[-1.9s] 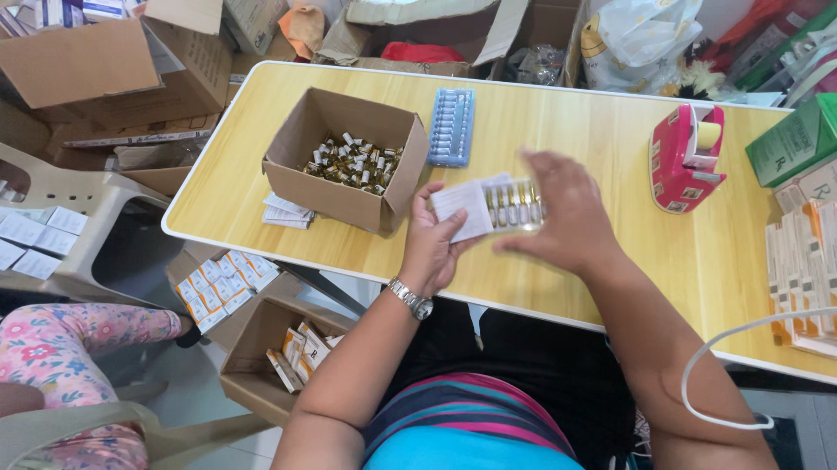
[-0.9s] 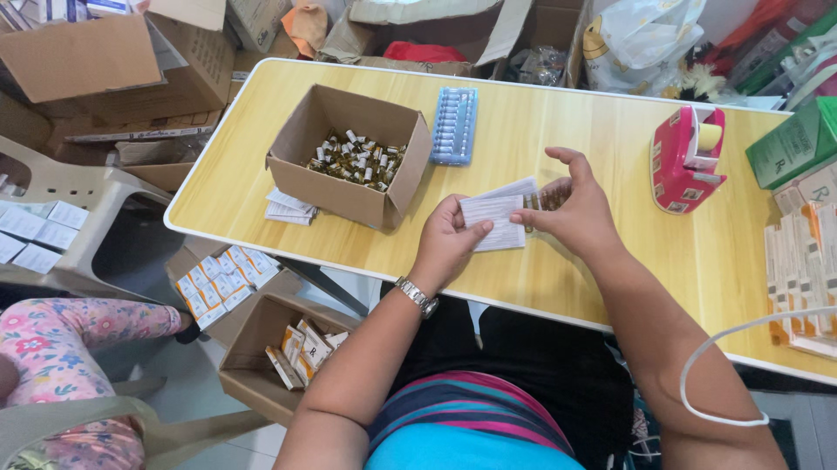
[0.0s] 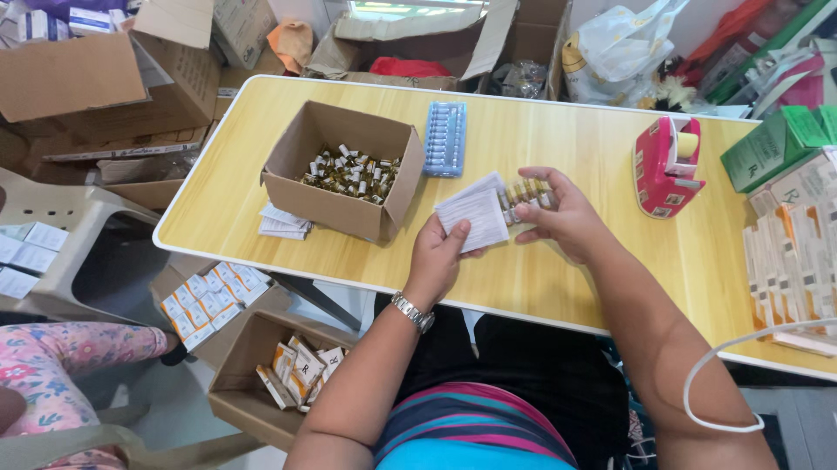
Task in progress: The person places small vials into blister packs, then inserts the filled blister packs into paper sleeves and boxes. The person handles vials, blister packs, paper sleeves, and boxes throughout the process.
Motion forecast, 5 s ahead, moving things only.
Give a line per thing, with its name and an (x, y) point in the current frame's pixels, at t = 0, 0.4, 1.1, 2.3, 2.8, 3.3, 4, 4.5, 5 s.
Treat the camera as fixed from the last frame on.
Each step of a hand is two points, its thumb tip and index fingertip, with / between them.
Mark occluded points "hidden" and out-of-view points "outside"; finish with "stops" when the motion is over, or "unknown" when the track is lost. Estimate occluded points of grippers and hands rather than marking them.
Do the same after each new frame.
clear blister tray of amber vials: (526, 200) (530, 201) (503, 196) (380, 330) (374, 327) (389, 316) (711, 144) (694, 152) (690, 166)
folded white paper leaflet: (472, 217) (484, 220) (462, 217) (362, 355) (353, 354) (341, 350) (626, 130) (616, 160) (617, 182)
white and orange medicine carton: hidden hidden hidden hidden (340, 361) (241, 326) (566, 227) (565, 203) (561, 211)
left hand: (467, 221)/(471, 211) (486, 227)/(478, 214) (265, 336)/(247, 333) (329, 380)/(313, 373) (341, 356)/(336, 356) (240, 303)/(210, 277) (569, 254)/(575, 191) (572, 227)/(566, 162) (575, 228)/(586, 171)
right hand: (521, 208)/(523, 175) (512, 220)/(519, 187) (486, 228)/(501, 198) (372, 349)/(377, 325) (364, 348)/(371, 322) (371, 345)/(385, 309) (659, 152)/(708, 128) (655, 164)/(691, 137) (650, 186)/(682, 152)

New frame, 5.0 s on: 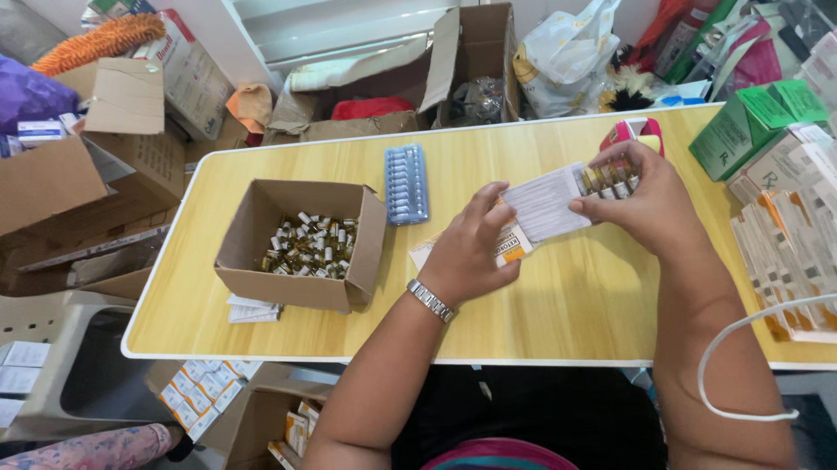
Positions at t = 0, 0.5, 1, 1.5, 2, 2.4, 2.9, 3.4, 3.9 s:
clear blister tray of amber vials: (605, 180) (627, 176) (621, 179) (532, 182) hidden hidden hidden hidden hidden
folded white paper leaflet: (547, 205) (561, 204) (560, 213) (499, 185) hidden hidden hidden hidden hidden
white and orange medicine carton: (497, 245) (497, 239) (493, 241) (486, 224) (493, 221) (485, 212) (483, 216) (488, 218) (497, 223)
left hand: (516, 257)/(508, 207) (524, 257)/(505, 214) (521, 258)/(505, 216) (514, 237)/(477, 201) (528, 242)/(476, 191) (514, 233)/(468, 176) (513, 235)/(473, 186) (511, 239)/(483, 188) (525, 249)/(492, 192)
right hand: (575, 205)/(597, 168) (595, 206)/(613, 167) (594, 213)/(608, 173) (525, 207)/(554, 158) (500, 235)/(516, 191) (506, 230)/(518, 202) (512, 221)/(524, 209) (505, 227)/(517, 205) (533, 226)/(518, 195)

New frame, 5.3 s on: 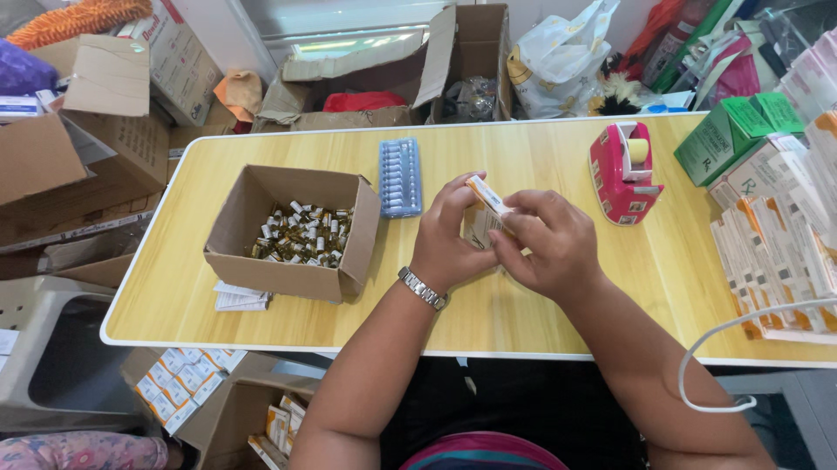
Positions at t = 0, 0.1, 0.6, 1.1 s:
white and orange medicine carton: (484, 217) (488, 219) (493, 231) outside
left hand: (513, 237)/(479, 190) (509, 237)/(488, 189) (504, 240)/(487, 190) (487, 207)/(451, 170)
right hand: (499, 230)/(509, 222) (502, 224)/(513, 221) (512, 221)/(512, 201) outside

